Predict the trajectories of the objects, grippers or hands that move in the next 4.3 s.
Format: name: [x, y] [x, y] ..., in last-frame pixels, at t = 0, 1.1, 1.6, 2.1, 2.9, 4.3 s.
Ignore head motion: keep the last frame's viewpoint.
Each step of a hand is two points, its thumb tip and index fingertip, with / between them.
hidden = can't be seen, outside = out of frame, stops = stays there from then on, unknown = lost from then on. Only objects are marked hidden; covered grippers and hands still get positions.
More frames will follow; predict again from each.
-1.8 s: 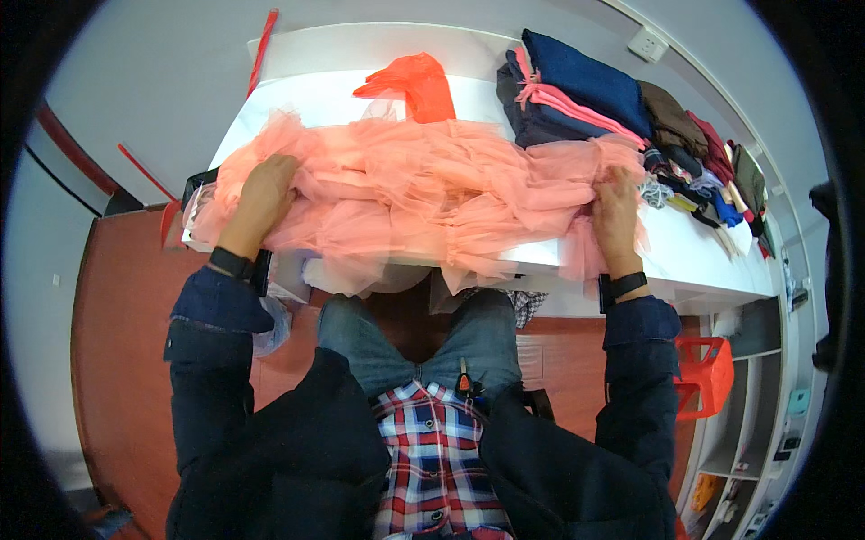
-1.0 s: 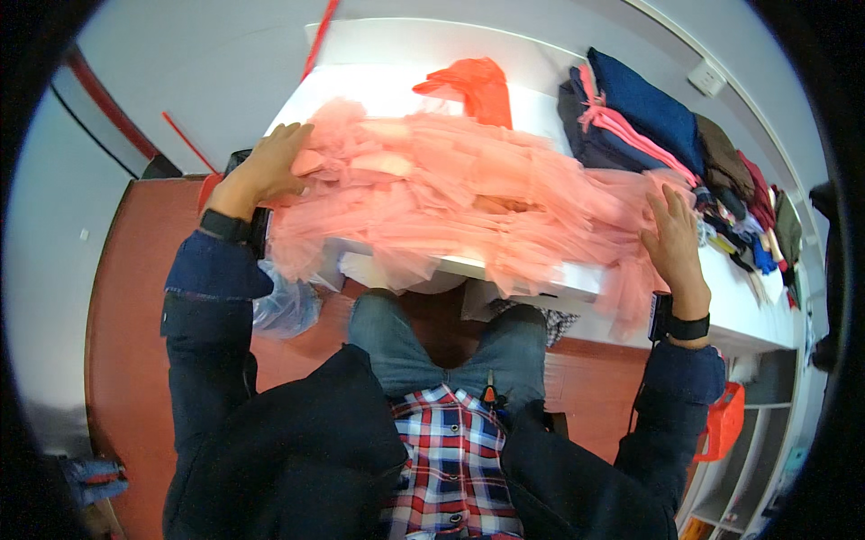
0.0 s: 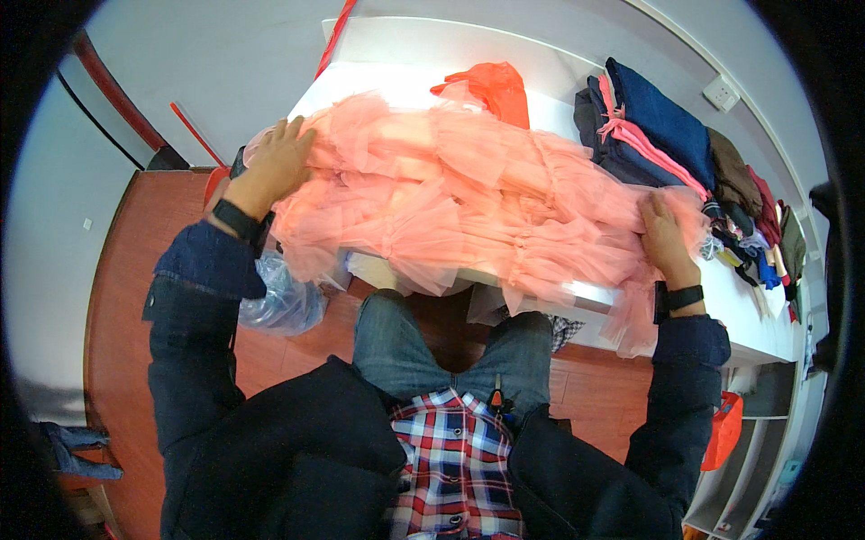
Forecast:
peach tulle skirt with black waistband: [466, 202] [515, 218] [522, 222] [496, 209] [463, 213] [514, 192]
left hand: [310, 167]/[317, 133] [484, 295]/[512, 248] [493, 266]/[519, 234] [489, 281]/[504, 248] [462, 270]/[483, 242] [431, 210]/[446, 193]
right hand: [643, 224]/[641, 203] [621, 325]/[631, 292] [658, 291]/[662, 290] [532, 366]/[555, 338] [583, 330]/[603, 305] [648, 258]/[651, 248]

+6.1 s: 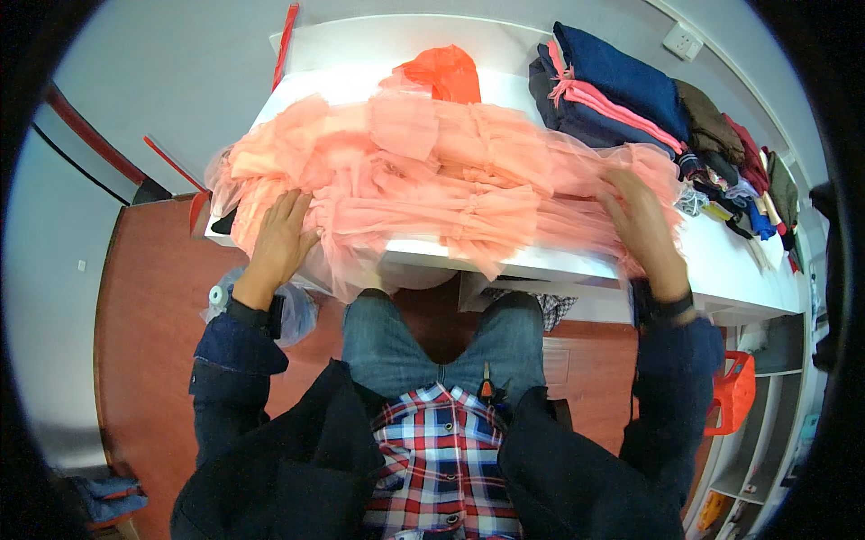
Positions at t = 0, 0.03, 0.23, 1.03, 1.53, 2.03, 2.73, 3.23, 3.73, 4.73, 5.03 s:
peach tulle skirt with black waistband: [432, 182] [431, 181] [428, 176] [429, 180] [424, 179] [427, 190] [469, 195] [437, 190] [395, 196] [428, 199] [427, 194]
left hand: [317, 238]/[307, 192] [318, 235]/[308, 189] [306, 232]/[308, 190] [306, 140]/[322, 152] [319, 160]/[318, 149] [298, 173]/[300, 159] [291, 205]/[295, 178] [509, 263]/[515, 209] [453, 237]/[426, 181] [240, 188]/[249, 184] [259, 159]/[270, 161]
right hand: [608, 202]/[610, 180] [589, 183]/[589, 161] [514, 129]/[519, 115] [524, 174]/[529, 166] [540, 134]/[550, 142] [520, 234]/[519, 198] [542, 233]/[553, 200] [651, 266]/[672, 245] [512, 269]/[516, 240] [360, 248]/[356, 194] [362, 244]/[362, 213]

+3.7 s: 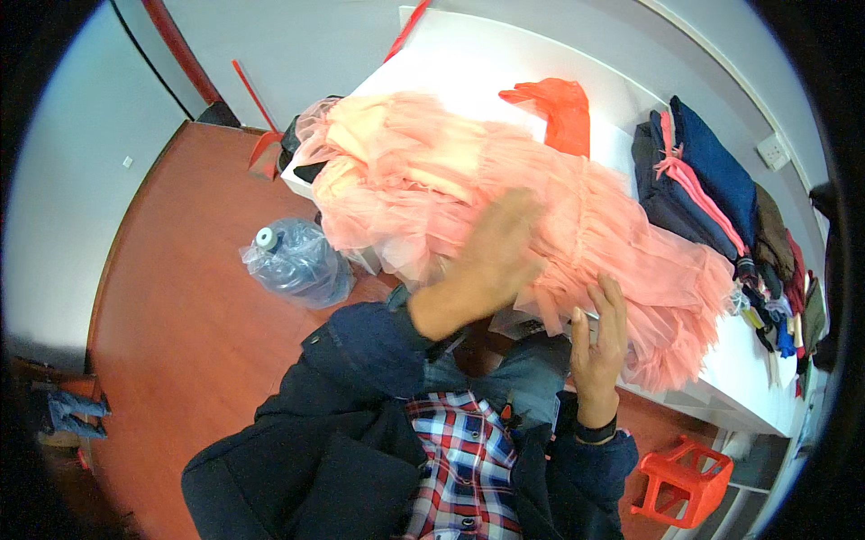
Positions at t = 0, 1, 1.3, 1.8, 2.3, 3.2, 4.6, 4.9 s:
peach tulle skirt with black waistband: [500, 209] [519, 221] [518, 215] [520, 207] [578, 241] [582, 240] [590, 251] [602, 256]
left hand: [541, 267]/[537, 208] [337, 143]/[345, 143] [362, 122]/[370, 128] [351, 115]/[345, 109] [468, 183]/[491, 152] [540, 249]/[548, 191] [572, 234]/[583, 192] [570, 256]/[566, 201]
right hand: [580, 314]/[592, 289] [441, 244]/[456, 192] [445, 241]/[455, 212] [446, 225]/[457, 199] [558, 168]/[535, 185] [541, 185]/[547, 205] [582, 204]/[585, 202] [677, 282]/[689, 276]

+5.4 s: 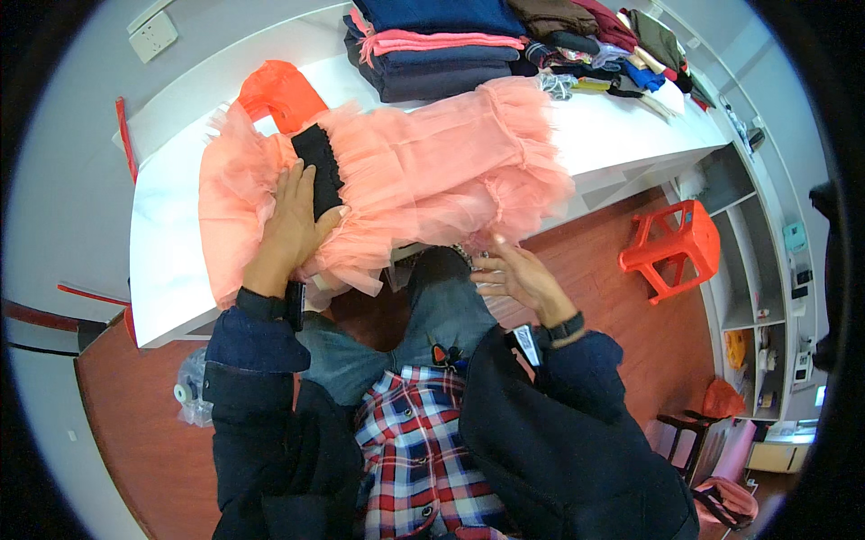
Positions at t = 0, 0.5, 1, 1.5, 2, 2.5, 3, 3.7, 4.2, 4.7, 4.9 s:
peach tulle skirt with black waistband: [383, 182] [381, 178] [378, 173] [376, 172] [362, 167] [366, 174] [349, 193] [330, 191] [280, 200] [269, 215] [268, 212]
left hand: [338, 212]/[308, 169] [336, 210]/[307, 167] [325, 206]/[299, 163] [387, 175]/[374, 121] [455, 123]/[449, 118] [466, 171]/[481, 136] [475, 198]/[490, 167] [298, 191]/[285, 193] [239, 179]/[251, 187] [253, 190]/[259, 192] [258, 187]/[264, 194]
right hand: [502, 240]/[484, 254] [553, 188]/[544, 185] [517, 181]/[508, 163] [510, 167]/[495, 145] [493, 162]/[486, 148] [511, 128]/[503, 120] [495, 152]/[500, 145] [436, 100]/[423, 87] [291, 141]/[288, 120] [285, 209]/[280, 205] [296, 222]/[296, 215]

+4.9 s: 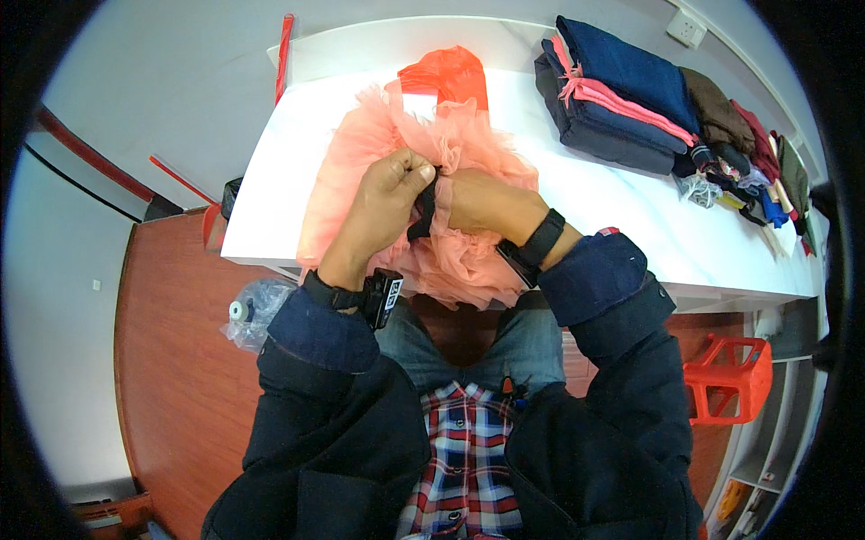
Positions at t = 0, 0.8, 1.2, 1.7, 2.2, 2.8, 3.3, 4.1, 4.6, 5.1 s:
peach tulle skirt with black waistband: [422, 196] [428, 199] [429, 197] [424, 205] [411, 209] [409, 212] [403, 196] [398, 192] [392, 186] [373, 193]
left hand: [427, 169]/[430, 179] [445, 201]/[422, 196] [409, 161]/[410, 156] [405, 158]/[408, 156] [372, 135]/[368, 135] [390, 167]/[394, 163] [444, 213]/[446, 201] [372, 192]/[365, 189] [379, 199]/[368, 189] [390, 269]/[385, 265]
right hand: [442, 216]/[443, 209] [499, 120]/[507, 100] [464, 178]/[474, 169] [443, 211]/[445, 199] [433, 211]/[428, 204] [420, 222]/[415, 205] [406, 228]/[400, 205] [421, 187]/[424, 187] [397, 205]/[398, 188] [410, 185]/[413, 178]

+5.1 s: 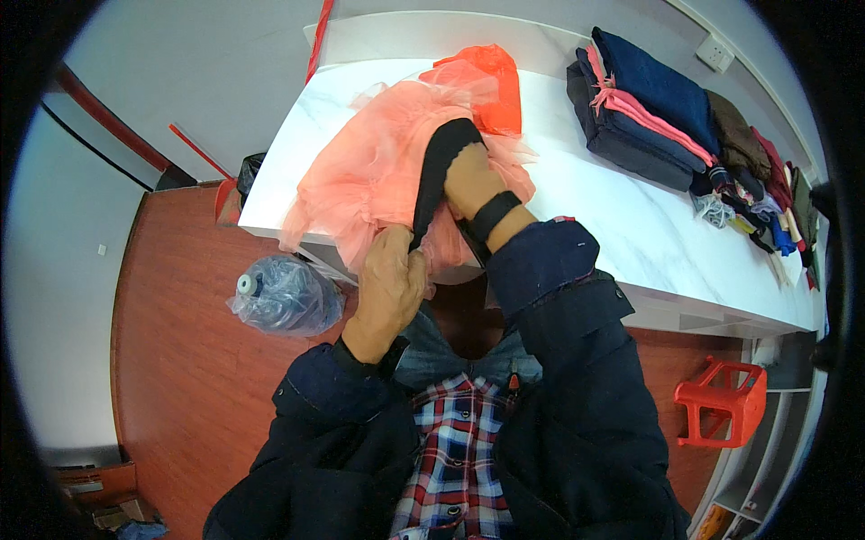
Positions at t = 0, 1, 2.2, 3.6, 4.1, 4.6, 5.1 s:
peach tulle skirt with black waistband: [403, 175] [395, 160] [446, 152] [422, 161] stops
left hand: [414, 251]/[409, 247] [335, 199]/[340, 174] [444, 197]/[430, 183] [450, 206]/[443, 195] [433, 213]/[428, 206] [419, 198]/[415, 196] [393, 215]/[393, 215]
right hand: [439, 172]/[442, 166] [450, 190]/[464, 178] [444, 234]/[454, 233] [428, 199]/[426, 182] [390, 221]/[385, 213] [455, 197]/[460, 188] [483, 220]/[489, 224]

